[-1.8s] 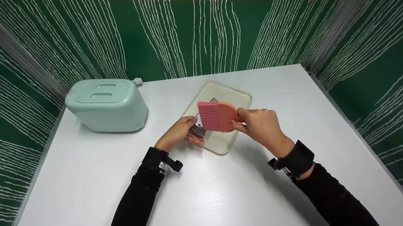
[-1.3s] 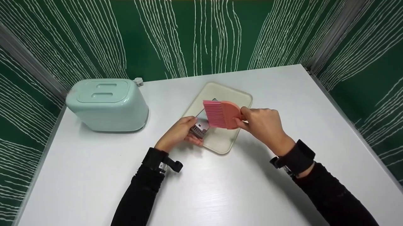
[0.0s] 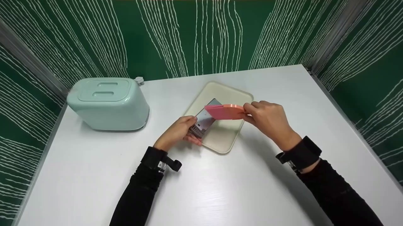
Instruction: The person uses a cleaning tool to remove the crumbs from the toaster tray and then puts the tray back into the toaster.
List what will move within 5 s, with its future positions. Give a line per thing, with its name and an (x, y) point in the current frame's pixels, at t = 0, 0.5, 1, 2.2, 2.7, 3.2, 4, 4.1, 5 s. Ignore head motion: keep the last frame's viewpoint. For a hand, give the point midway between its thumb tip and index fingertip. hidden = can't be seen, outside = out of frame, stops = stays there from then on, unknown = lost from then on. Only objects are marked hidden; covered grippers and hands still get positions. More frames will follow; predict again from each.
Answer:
pink and orange hand brush: (229, 112) (222, 122) (227, 118) (225, 110) (229, 105) (233, 101) (235, 97) (230, 100) (231, 105)
right hand: (253, 115) (246, 119) (252, 115) (244, 118) (247, 113) (252, 109) (253, 107) (250, 110) (251, 111)

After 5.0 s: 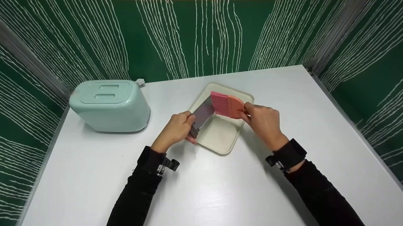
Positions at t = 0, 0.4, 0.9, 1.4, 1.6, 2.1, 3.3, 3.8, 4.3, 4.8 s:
pink and orange hand brush: (231, 106) (235, 104) (237, 99) (227, 100) (231, 98) (237, 98) (226, 125) (229, 120) stops
metal toaster crumb tray: (202, 115) (204, 115) (204, 116) (204, 118) (206, 117) (205, 112) (208, 105) stops
right hand: (251, 111) (254, 109) (255, 107) (245, 109) (248, 106) (253, 106) (243, 132) (245, 127) stops

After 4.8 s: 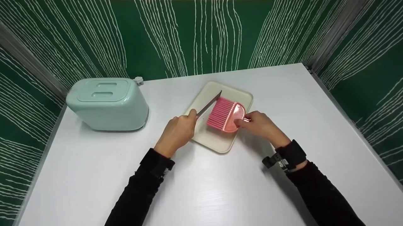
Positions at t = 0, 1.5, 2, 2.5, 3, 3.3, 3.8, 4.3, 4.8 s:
pink and orange hand brush: (230, 117) (233, 112) (223, 106) (233, 100) (242, 96) (233, 103) (218, 115) (224, 110) (223, 110)
metal toaster crumb tray: (208, 105) (204, 105) (198, 117) (204, 112) (203, 109) (201, 108) stops
right hand: (246, 123) (250, 120) (240, 115) (250, 111) (260, 107) (251, 112) (239, 121) (243, 119) (241, 116)

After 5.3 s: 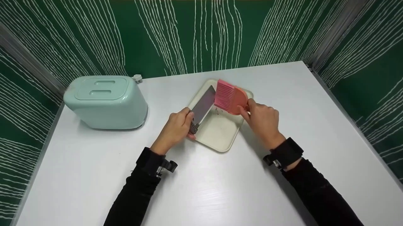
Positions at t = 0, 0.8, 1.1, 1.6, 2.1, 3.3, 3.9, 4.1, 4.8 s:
pink and orange hand brush: (234, 99) (238, 95) (238, 96) (241, 95) (236, 94) (267, 89) (285, 97) (286, 99) (285, 103)
right hand: (252, 107) (255, 103) (255, 104) (258, 105) (253, 102) (283, 100) (300, 106) (302, 107) (301, 110)

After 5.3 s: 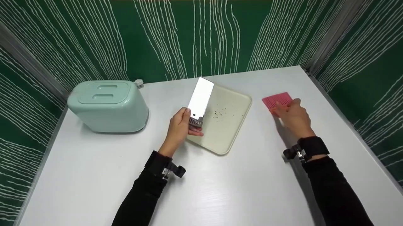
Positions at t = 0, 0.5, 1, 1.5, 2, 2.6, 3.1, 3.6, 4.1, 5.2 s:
metal toaster crumb tray: (200, 102) (204, 98) (210, 97) (208, 98) (198, 100) (180, 109) (169, 118) (164, 120) stops
left hand: (201, 111) (208, 109) (218, 111) (218, 112) (200, 107) (155, 94) (135, 93) stops
right hand: (290, 104) (247, 105) (222, 111) (219, 112) (213, 111) (197, 116) (186, 122) (182, 122) (180, 122) (180, 118)

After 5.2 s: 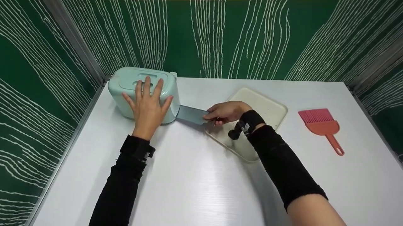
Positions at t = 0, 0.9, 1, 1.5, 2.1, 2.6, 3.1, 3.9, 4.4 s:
metal toaster crumb tray: (195, 116) (188, 114) (188, 114) (189, 113) (191, 113) (193, 113) (191, 113) (189, 112) (183, 113)
right hand: (212, 117) (204, 115) (205, 113) (210, 109) (213, 111) (217, 111) (213, 112) (210, 109) (202, 110)

